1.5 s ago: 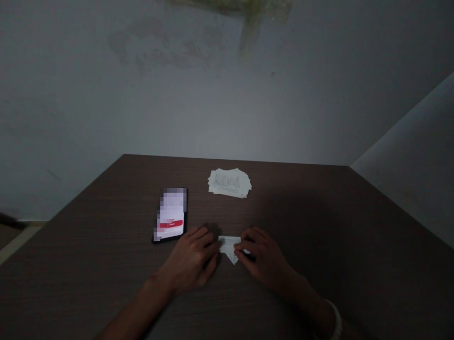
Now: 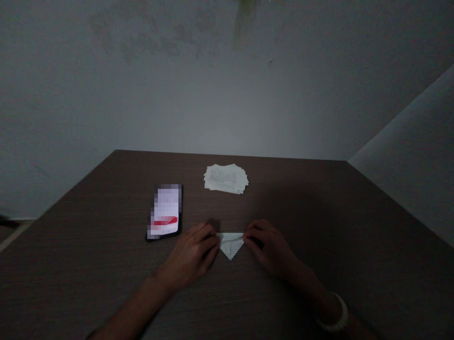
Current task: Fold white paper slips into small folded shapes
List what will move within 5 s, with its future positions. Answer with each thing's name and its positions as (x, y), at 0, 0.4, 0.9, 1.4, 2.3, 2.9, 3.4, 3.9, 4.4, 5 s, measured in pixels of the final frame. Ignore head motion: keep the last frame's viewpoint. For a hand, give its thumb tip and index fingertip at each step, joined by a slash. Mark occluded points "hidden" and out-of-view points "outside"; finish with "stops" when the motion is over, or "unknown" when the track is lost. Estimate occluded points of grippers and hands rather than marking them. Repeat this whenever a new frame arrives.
left hand: (218, 245)/(220, 248) (219, 243)/(221, 246) (219, 243)/(220, 249) (220, 244)/(220, 250) (219, 248)/(220, 252) (218, 248)/(219, 252) (219, 245)/(221, 248) (219, 247)/(225, 228) (213, 243)/(221, 243) (215, 247)/(221, 245)
right hand: (247, 239)/(244, 240) (247, 241)/(244, 240) (248, 240)/(248, 243) (245, 236)/(247, 241) (237, 251)/(226, 245) (252, 251)/(242, 240) (252, 239)/(248, 231) (243, 243)/(244, 240) (242, 241)/(237, 241) (241, 244)/(232, 235)

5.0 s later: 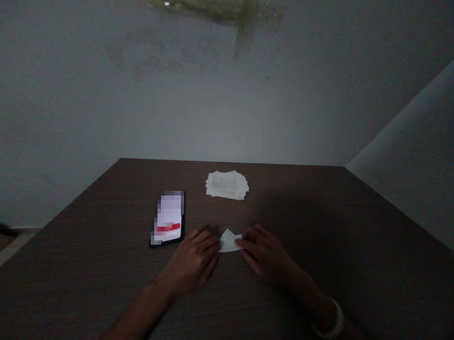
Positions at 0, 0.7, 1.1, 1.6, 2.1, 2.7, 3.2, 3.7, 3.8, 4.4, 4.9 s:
left hand: (218, 253)/(223, 251) (222, 252)/(222, 255) (226, 249)/(227, 252) (225, 246)/(226, 250) (224, 247)/(226, 250) (223, 246)/(230, 246) (222, 247)/(232, 247) (222, 246)/(229, 247) (222, 247)/(229, 248) (220, 246)/(229, 246) (219, 253)/(231, 250)
right hand: (243, 250)/(234, 241) (243, 249)/(236, 242) (241, 249)/(236, 243) (241, 247)/(235, 241) (241, 246)/(236, 239) (240, 245)/(237, 240) (240, 243)/(239, 240) (239, 251)/(234, 254) (237, 254)/(233, 255) (260, 252)/(248, 244) (246, 265)/(231, 254)

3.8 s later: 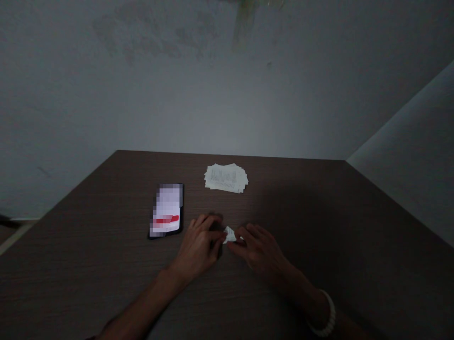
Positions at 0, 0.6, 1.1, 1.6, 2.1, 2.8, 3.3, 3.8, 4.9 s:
left hand: (220, 238)/(227, 239) (218, 238)/(227, 238) (218, 244)/(229, 241) (215, 244)/(221, 245) (202, 244)/(210, 240) (206, 256)/(219, 252) (201, 255)/(212, 255) (216, 246)/(211, 256) (215, 246)/(220, 242)
right hand: (235, 245)/(231, 246) (258, 243)/(246, 235) (244, 256)/(229, 246) (244, 255)/(230, 246) (242, 256)/(230, 246) (239, 255)/(224, 245) (242, 250)/(228, 243) (239, 239)/(234, 233) (235, 244)/(233, 243)

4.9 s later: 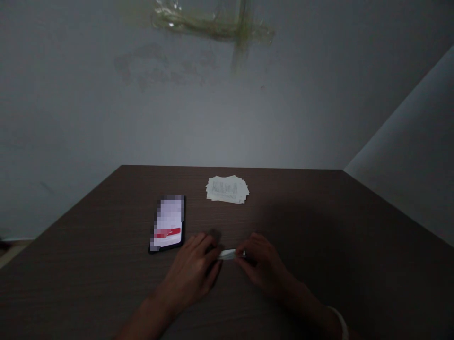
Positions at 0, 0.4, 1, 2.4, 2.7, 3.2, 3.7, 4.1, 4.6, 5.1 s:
folded white paper slip: (228, 254) (229, 259) (230, 257) (233, 266) (232, 261) (230, 255) (231, 259) (230, 259) (236, 254) (230, 258)
left hand: (217, 260)/(223, 256) (219, 269)/(225, 253) (218, 269)/(225, 270) (221, 258)/(225, 264) (224, 257)/(224, 263) (221, 254)/(220, 259) (221, 262)/(226, 262) (224, 260)/(224, 264) (214, 259)/(229, 251) (220, 262)/(223, 267)
right hand: (239, 258)/(236, 257) (241, 260)/(235, 264) (238, 266)/(236, 268) (239, 259)/(235, 249) (239, 258)/(240, 259) (242, 254)/(245, 258) (244, 257)/(242, 259) (243, 256)/(244, 257) (247, 247)/(249, 253) (240, 268)/(233, 267)

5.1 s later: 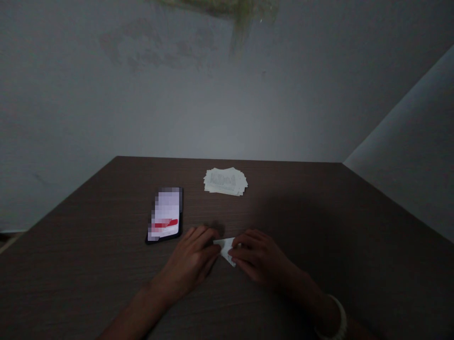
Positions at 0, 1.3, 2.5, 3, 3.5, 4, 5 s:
left hand: (218, 252)/(221, 257) (215, 251)/(219, 255) (217, 250)/(215, 244) (213, 248)/(218, 245) (211, 249)/(220, 245) (211, 249)/(219, 245) (227, 264)/(235, 252)
right hand: (237, 258)/(231, 257) (239, 262)/(226, 264) (240, 263)/(223, 262) (242, 263)/(224, 262) (241, 264)/(221, 260) (241, 262)/(225, 263) (246, 243)/(239, 238)

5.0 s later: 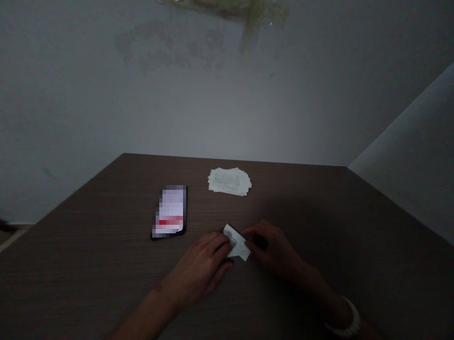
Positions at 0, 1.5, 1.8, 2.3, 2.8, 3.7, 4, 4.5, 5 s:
folded white paper slip: (236, 244) (230, 242) (228, 242) (231, 250) (227, 245) stops
left hand: (230, 263)/(238, 251) (224, 257)/(230, 254) (229, 261)/(233, 261) (228, 255)/(230, 264) (221, 268)/(238, 260) (220, 270)/(237, 259) (222, 270)/(237, 259) stops
right hand: (249, 243)/(243, 238) (243, 258)/(239, 261) (242, 256)/(240, 258) (243, 254)/(241, 256) (242, 254)/(240, 253) (251, 244)/(247, 244) (252, 262)/(240, 259) stops

